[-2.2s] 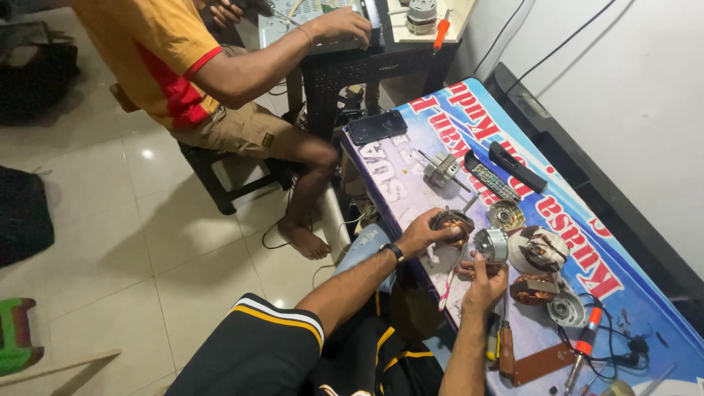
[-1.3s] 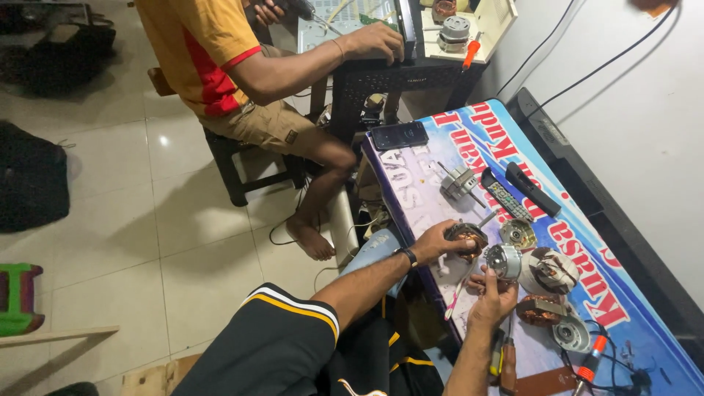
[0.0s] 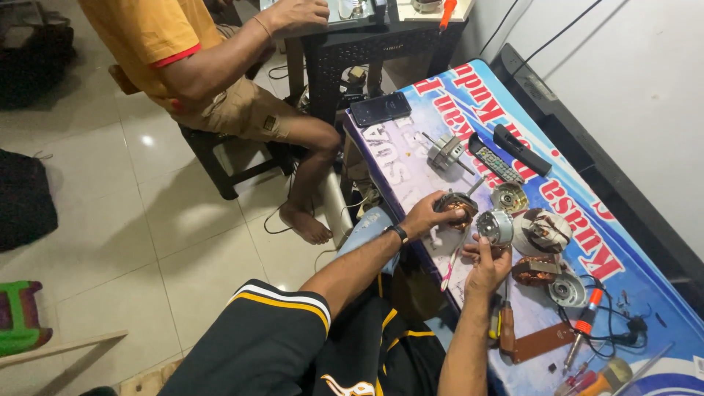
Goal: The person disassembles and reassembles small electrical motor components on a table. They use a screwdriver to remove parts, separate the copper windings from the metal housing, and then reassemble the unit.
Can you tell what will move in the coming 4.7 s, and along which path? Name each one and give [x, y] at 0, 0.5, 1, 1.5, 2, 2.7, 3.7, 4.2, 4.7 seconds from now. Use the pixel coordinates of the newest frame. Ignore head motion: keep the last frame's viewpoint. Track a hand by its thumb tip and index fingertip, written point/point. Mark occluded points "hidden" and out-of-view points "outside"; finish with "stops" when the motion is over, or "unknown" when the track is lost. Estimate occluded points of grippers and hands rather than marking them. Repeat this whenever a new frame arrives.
silver motor end cap: [495, 227] [495, 226] [491, 226] [480, 222] [481, 224] [486, 225] [485, 227] [482, 225] [492, 208]
left hand: [465, 215]/[458, 200] [465, 214]/[458, 197] [462, 207]/[458, 193] [459, 204]/[456, 192] [459, 206]/[455, 192] [459, 204]/[455, 190] stops
right hand: [484, 236]/[492, 238] [483, 236]/[492, 238] [480, 235]/[485, 238] [468, 244]/[480, 234] [469, 243]/[482, 231] [474, 242]/[488, 233] [475, 244]/[505, 231] [472, 243]/[511, 235] [471, 241]/[504, 231]

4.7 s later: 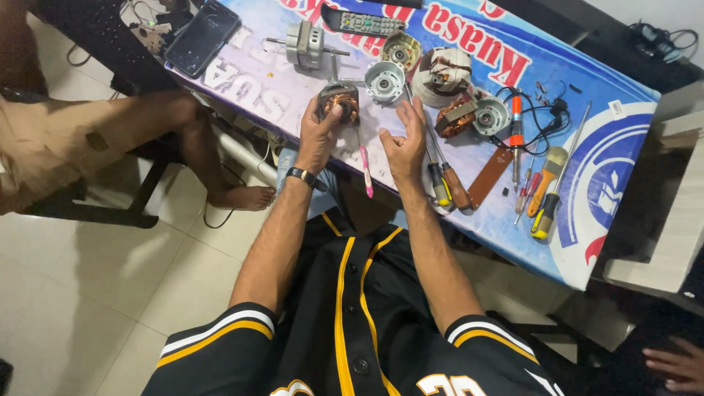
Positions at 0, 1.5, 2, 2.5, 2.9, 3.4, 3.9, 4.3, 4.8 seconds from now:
motor stator with copper windings and shaft: [339, 106] [339, 102] [318, 104] [322, 105] [324, 107] [329, 103] [330, 103] [328, 104] [324, 107]
silver motor end cap: [491, 117] [489, 116] [496, 134] [513, 129] [491, 130] [472, 97] [472, 116] [472, 131] [472, 149]
tarnished perforated motor end cap: [400, 52] [400, 52] [400, 52] [400, 52] [400, 52] [400, 52] [397, 35] [394, 20] [393, 113]
left hand: [340, 106]/[331, 89] [343, 104]/[333, 88] [305, 101]/[316, 97] [315, 104]/[318, 98] [317, 104]/[319, 100] [331, 105]/[326, 93] [330, 105]/[331, 89] [325, 107]/[328, 89] [323, 103]/[321, 91]
right hand: [383, 130]/[407, 99] [470, 147]/[488, 122] [503, 144]/[509, 142] [521, 143]/[528, 144] [500, 141]/[503, 140] [452, 104]/[451, 100] [374, 49]/[388, 52] [398, 29]/[400, 42] [413, 121]/[408, 123]

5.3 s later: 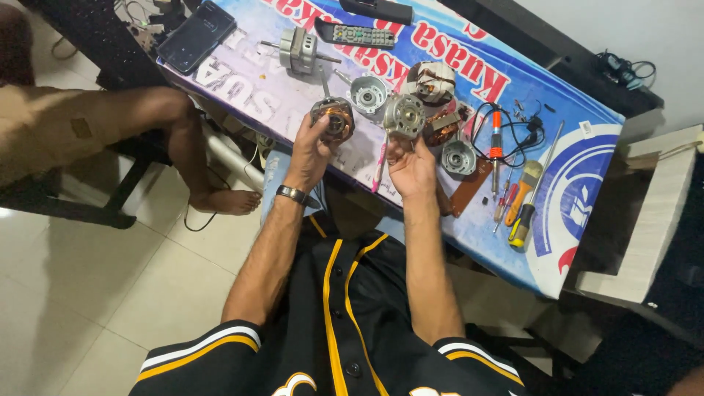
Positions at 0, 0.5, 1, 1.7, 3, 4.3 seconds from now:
motor stator with copper windings and shaft: [332, 120] [342, 119] [351, 114] [353, 113] [353, 118] [361, 117]
tarnished perforated motor end cap: [404, 117] [386, 123] [368, 126] [369, 128] [360, 134] [365, 136]
left hand: [328, 116]/[328, 106] [340, 110]/[336, 102] [338, 110]/[339, 99] [314, 109]/[340, 94] [349, 146]/[341, 99] [351, 146]/[349, 97]
right hand: [421, 133]/[410, 132] [406, 135]/[403, 127] [357, 148]/[394, 105] [346, 143]/[400, 100] [346, 168]/[392, 98] [372, 152]/[386, 103]

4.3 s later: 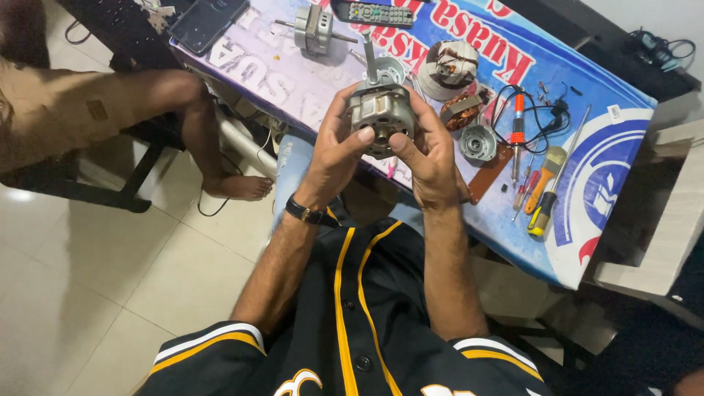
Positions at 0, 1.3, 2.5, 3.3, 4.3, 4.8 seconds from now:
motor stator with copper windings and shaft: [380, 103] [374, 102] [391, 104] [395, 102] [383, 102] [378, 105]
tarnished perforated motor end cap: [384, 123] [386, 116] [404, 117] [414, 110] [397, 114] [387, 120]
left hand: [369, 133]/[367, 82] [330, 97]/[379, 86] [366, 104]/[383, 82] [371, 102]/[380, 76] [390, 133]/[370, 78] [403, 141]/[372, 84]
right hand: [391, 140]/[405, 88] [369, 144]/[409, 86] [372, 137]/[418, 86] [374, 129]/[438, 83] [368, 135]/[423, 89] [365, 133]/[409, 96]

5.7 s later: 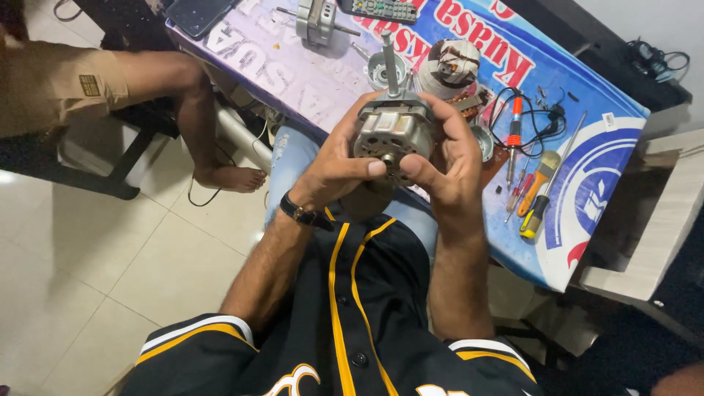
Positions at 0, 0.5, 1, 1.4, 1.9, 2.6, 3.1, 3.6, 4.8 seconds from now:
motor stator with copper windings and shaft: [395, 113] [396, 115] [396, 113] [394, 107] [396, 112] [386, 117] [386, 126] [387, 136] [380, 138]
tarnished perforated motor end cap: [394, 141] [395, 136] [397, 128] [396, 120] [401, 102] [387, 104] [389, 121] [392, 135] [382, 136]
left hand: [386, 168]/[396, 91] [386, 143]/[396, 93] [393, 136]/[397, 94] [394, 124]/[390, 90] [384, 88]/[392, 98] [370, 86]/[381, 102] [379, 110]/[380, 113] [391, 127]/[386, 118] [361, 117]/[375, 123]
right hand: [398, 169]/[415, 96] [407, 136]/[411, 96] [397, 136]/[403, 93] [401, 119]/[400, 90] [412, 89]/[397, 96] [405, 91]/[386, 99] [372, 158]/[395, 87] [384, 164]/[395, 109] [368, 160]/[380, 107]

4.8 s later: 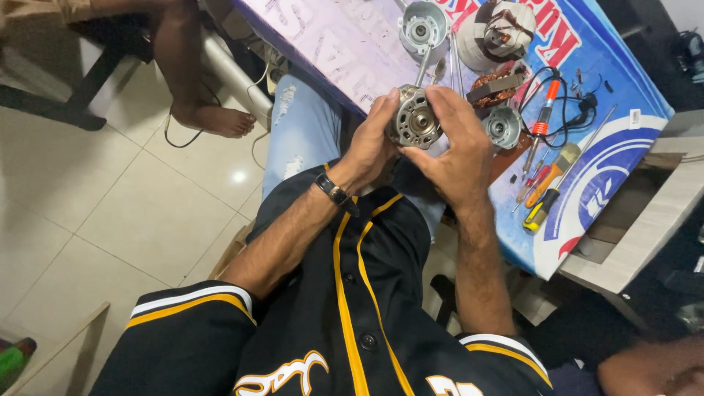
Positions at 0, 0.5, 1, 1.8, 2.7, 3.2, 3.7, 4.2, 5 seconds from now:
motor stator with copper windings and shaft: [412, 119] [411, 126] [415, 126] [419, 107] [415, 86] [422, 85] [422, 92] [422, 71] [422, 82]
tarnished perforated motor end cap: [418, 120] [417, 129] [420, 129] [482, 104] [515, 159] [523, 161] stops
left hand: [397, 92]/[407, 99] [394, 101]/[403, 97] [399, 97]/[409, 96] [402, 90]/[418, 100] [414, 76]/[411, 86] [421, 71]/[416, 84] [424, 79]/[418, 93] [426, 61]/[428, 75] [428, 73]/[430, 80]
right hand: [399, 145]/[427, 89] [398, 149]/[427, 99] [404, 155]/[425, 101] [446, 128]/[521, 66] [490, 158]/[536, 153] [503, 165]/[538, 157] [469, 165]/[481, 158] [476, 163]/[481, 161] [478, 161]/[481, 160]

